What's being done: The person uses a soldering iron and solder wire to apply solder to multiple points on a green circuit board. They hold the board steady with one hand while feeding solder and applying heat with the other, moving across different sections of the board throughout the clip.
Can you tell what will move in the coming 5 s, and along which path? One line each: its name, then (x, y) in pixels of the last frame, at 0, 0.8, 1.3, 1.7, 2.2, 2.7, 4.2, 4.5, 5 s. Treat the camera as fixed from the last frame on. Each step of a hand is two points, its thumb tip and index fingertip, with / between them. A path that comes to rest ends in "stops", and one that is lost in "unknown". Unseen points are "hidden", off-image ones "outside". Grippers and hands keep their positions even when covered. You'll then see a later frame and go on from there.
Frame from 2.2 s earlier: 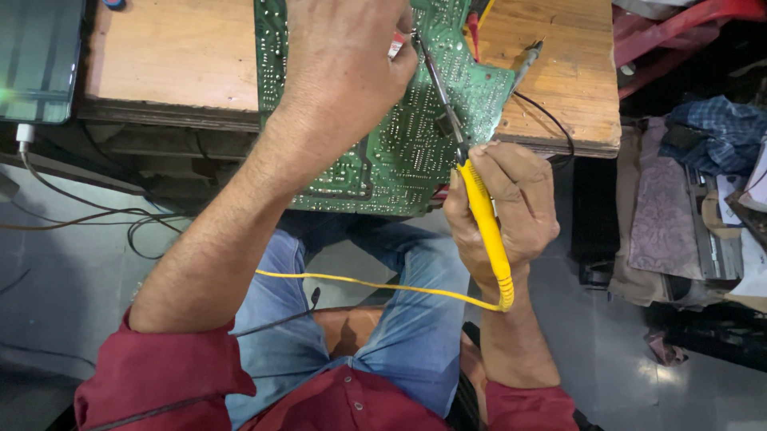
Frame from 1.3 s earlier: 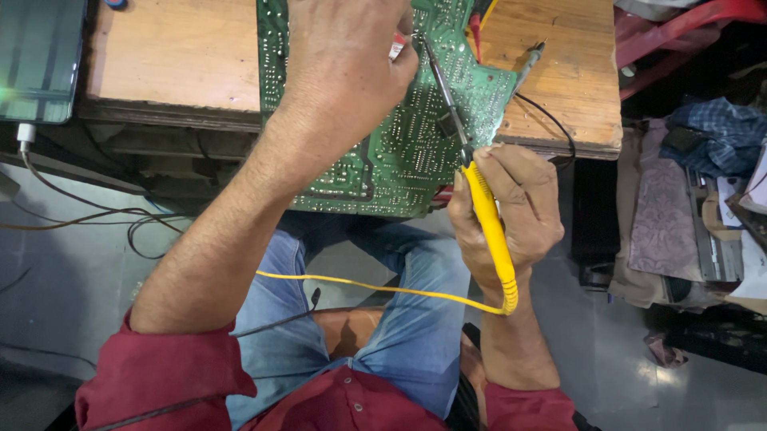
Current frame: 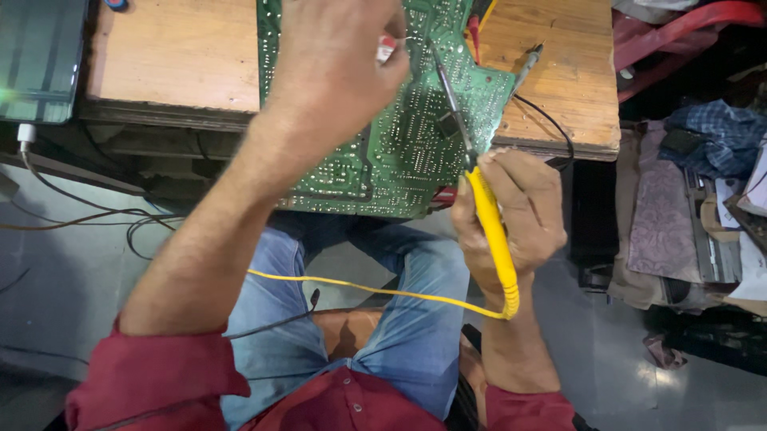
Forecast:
yellow soldering iron: (476, 180) (549, 220) (541, 224) (498, 245) (412, 265) (437, 261) (532, 219) (546, 170) (584, 147)
small red and white solder wire spool: (386, 49) (342, 63) (346, 107) (360, 254) (351, 288) (358, 282) (300, 186) (307, 82) (335, 20)
left hand: (391, 52)/(392, 40) (355, 66)/(358, 57) (363, 105)/(364, 98) (394, 256)/(393, 242) (379, 296)/(383, 282) (386, 298)/(388, 272) (331, 168)/(331, 160) (344, 61)/(345, 57) (377, 15)/(368, 1)
right hand: (465, 176)/(484, 159) (571, 228)/(547, 212) (566, 228)/(539, 216) (492, 266)/(509, 240) (395, 290)/(395, 274) (418, 278)/(417, 270) (525, 230)/(532, 214) (546, 178)/(568, 158) (585, 159)/(604, 130)

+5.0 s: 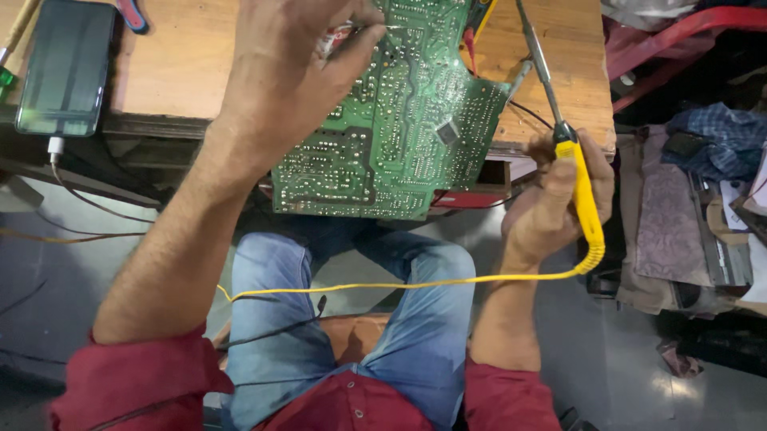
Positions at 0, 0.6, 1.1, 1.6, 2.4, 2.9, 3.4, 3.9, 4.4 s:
yellow soldering iron: (568, 151) (575, 152) (577, 150) (566, 152) (520, 152) (495, 152) (461, 153) (445, 126) (437, 120)
small red and white solder wire spool: (334, 41) (358, 33) (343, 14) (270, 6) (216, 55) (213, 67) (229, 73) (243, 54) (248, 53)
left hand: (371, 36)/(363, 24) (383, 30)/(377, 21) (373, 12)/(366, 5) outside (257, 30)/(249, 17) (249, 46)/(244, 38) (262, 58)/(253, 47) (273, 42)/(263, 30) (277, 40)/(265, 28)
right hand: (569, 162)/(587, 135) (585, 160)/(584, 142) (591, 160)/(586, 141) (580, 159)/(575, 141) (531, 155)/(528, 136) (498, 157)/(501, 142) (463, 162)/(470, 138) (445, 131)/(451, 111) (435, 126)/(443, 106)

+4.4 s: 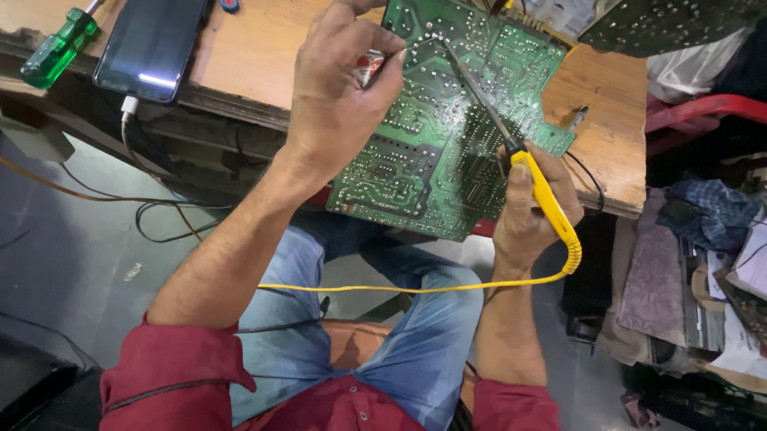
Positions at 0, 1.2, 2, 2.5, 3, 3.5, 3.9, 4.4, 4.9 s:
yellow soldering iron: (521, 160) (535, 150) (524, 147) (562, 119) (575, 98) (576, 105) (552, 134) (529, 152) (525, 155)
small red and white solder wire spool: (368, 67) (370, 65) (373, 64) (372, 63) (371, 63) (374, 66) (371, 65) (366, 55) (359, 47)
left hand: (398, 60)/(393, 47) (399, 57)/(390, 47) (400, 55)/(392, 48) (399, 53)/(391, 47) (401, 54)/(394, 46) (404, 55)/(395, 47) (400, 52)/(392, 45) (394, 46)/(387, 39) (393, 35)/(387, 30)
right hand: (520, 166)/(528, 148) (527, 158)/(543, 142) (513, 155)/(533, 132) (555, 130)/(567, 107) (584, 101)/(576, 88) (589, 107)/(578, 97) (551, 138)/(557, 122) (522, 162)/(541, 143) (517, 165)/(535, 150)

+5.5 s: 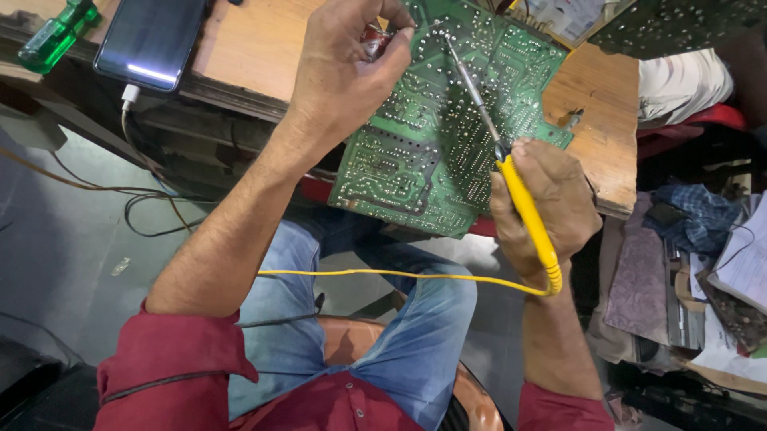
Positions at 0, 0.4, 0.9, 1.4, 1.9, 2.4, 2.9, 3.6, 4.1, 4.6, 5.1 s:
yellow soldering iron: (508, 168) (518, 171) (510, 170) (554, 191) (509, 215) (499, 210) (492, 202) (491, 198) (493, 200) (504, 215) (507, 232)
small red and white solder wire spool: (374, 42) (374, 41) (363, 52) (313, 79) (300, 117) (303, 100) (310, 94) (313, 88) (313, 91) (295, 123) (291, 139)
left hand: (408, 29)/(402, 28) (413, 29)/(404, 24) (396, 36)/(389, 34) (348, 65)/(339, 68) (335, 104)/(328, 108) (333, 90)/(326, 91) (347, 83)/(337, 87) (353, 79)/(344, 78) (350, 81)/(343, 80) (329, 108)/(324, 107) (322, 125)/(317, 128)
right hand: (498, 170)/(516, 153) (506, 175)/(527, 158) (501, 174)/(520, 156) (546, 199)/(570, 169) (508, 224)/(519, 203) (499, 220)/(505, 192) (489, 209)/(502, 184) (487, 204)/(500, 181) (491, 205)/(503, 181) (501, 224)/(515, 198) (505, 245)/(518, 216)

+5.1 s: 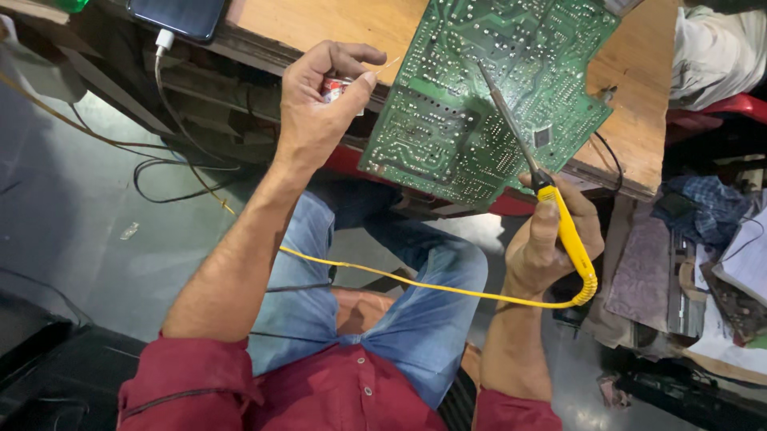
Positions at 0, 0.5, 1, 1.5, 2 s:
yellow soldering iron: (549, 195) (553, 205) (523, 214) (527, 227) (526, 243)
small red and white solder wire spool: (338, 91) (337, 100) (338, 113) (332, 113) (325, 115)
left hand: (371, 78)/(365, 81) (368, 90)/(360, 90) (372, 105)/(365, 106) (369, 114)/(361, 112) (364, 114)/(353, 119)
right hand: (549, 206)/(560, 180) (556, 216)/(565, 190) (526, 219)/(535, 193) (524, 241)/(538, 213) (526, 256)/(536, 229)

